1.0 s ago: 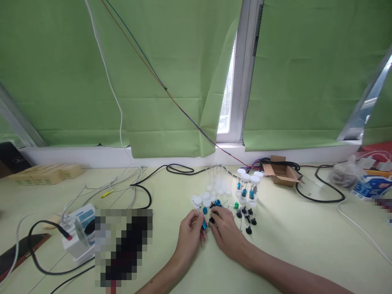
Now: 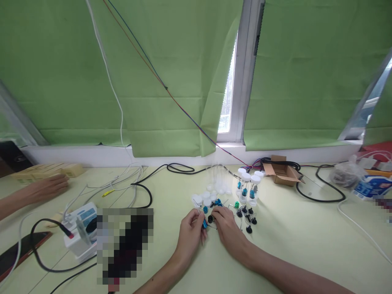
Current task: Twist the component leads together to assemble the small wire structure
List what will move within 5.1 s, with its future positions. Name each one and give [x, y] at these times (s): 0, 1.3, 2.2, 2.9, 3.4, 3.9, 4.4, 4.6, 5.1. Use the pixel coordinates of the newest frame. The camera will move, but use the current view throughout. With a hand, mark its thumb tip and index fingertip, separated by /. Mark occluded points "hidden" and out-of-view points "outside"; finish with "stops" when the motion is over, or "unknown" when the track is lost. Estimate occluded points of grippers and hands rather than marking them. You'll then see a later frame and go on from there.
right hand: [219, 219]/[209, 219] [216, 220]/[207, 219] [214, 225]/[207, 224] stops

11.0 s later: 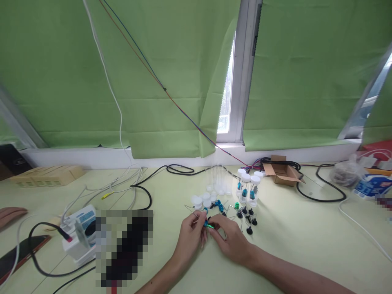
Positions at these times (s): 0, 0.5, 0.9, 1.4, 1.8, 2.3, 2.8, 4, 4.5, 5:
blue component with wire lead: [206, 223] [206, 224] hidden hidden hidden [201, 220] hidden [205, 221] [201, 218] [196, 222]
left hand: [207, 212]/[208, 224] [207, 213]/[208, 225] [208, 214]/[209, 225] [209, 216]/[210, 224] [209, 214]/[210, 224] [211, 217]/[210, 223] [209, 214]/[208, 223] [205, 211]/[207, 221] [199, 208]/[205, 218] [195, 206]/[202, 217]

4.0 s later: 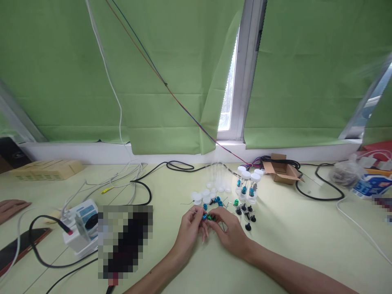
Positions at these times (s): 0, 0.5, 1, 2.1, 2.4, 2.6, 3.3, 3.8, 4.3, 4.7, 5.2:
blue component with wire lead: [204, 217] [200, 214] [196, 218] [193, 213] [190, 212] [187, 207] [193, 207] [194, 206] [192, 205] [196, 207] [202, 210]
black component with wire lead: [212, 201] [212, 201] [212, 201] [212, 201] [212, 201] [212, 201] hidden hidden hidden [216, 207] [209, 214]
left hand: [204, 207]/[206, 217] [199, 204]/[204, 214] [194, 202]/[202, 213] [193, 199]/[200, 206] [193, 200]/[192, 201] [194, 202]/[191, 199] [202, 202]/[200, 206] [203, 203]/[201, 208] [200, 200]/[201, 208] [197, 199]/[200, 207] [204, 204]/[205, 211]
right hand: [212, 221]/[208, 217] [213, 220]/[208, 219] [213, 220]/[209, 220] [214, 221]/[210, 219] [214, 219]/[210, 215] [215, 211]/[211, 207] [215, 209]/[209, 204] [221, 210]/[212, 208] [221, 209]/[213, 209] [220, 207]/[214, 207] [214, 218]/[206, 213]

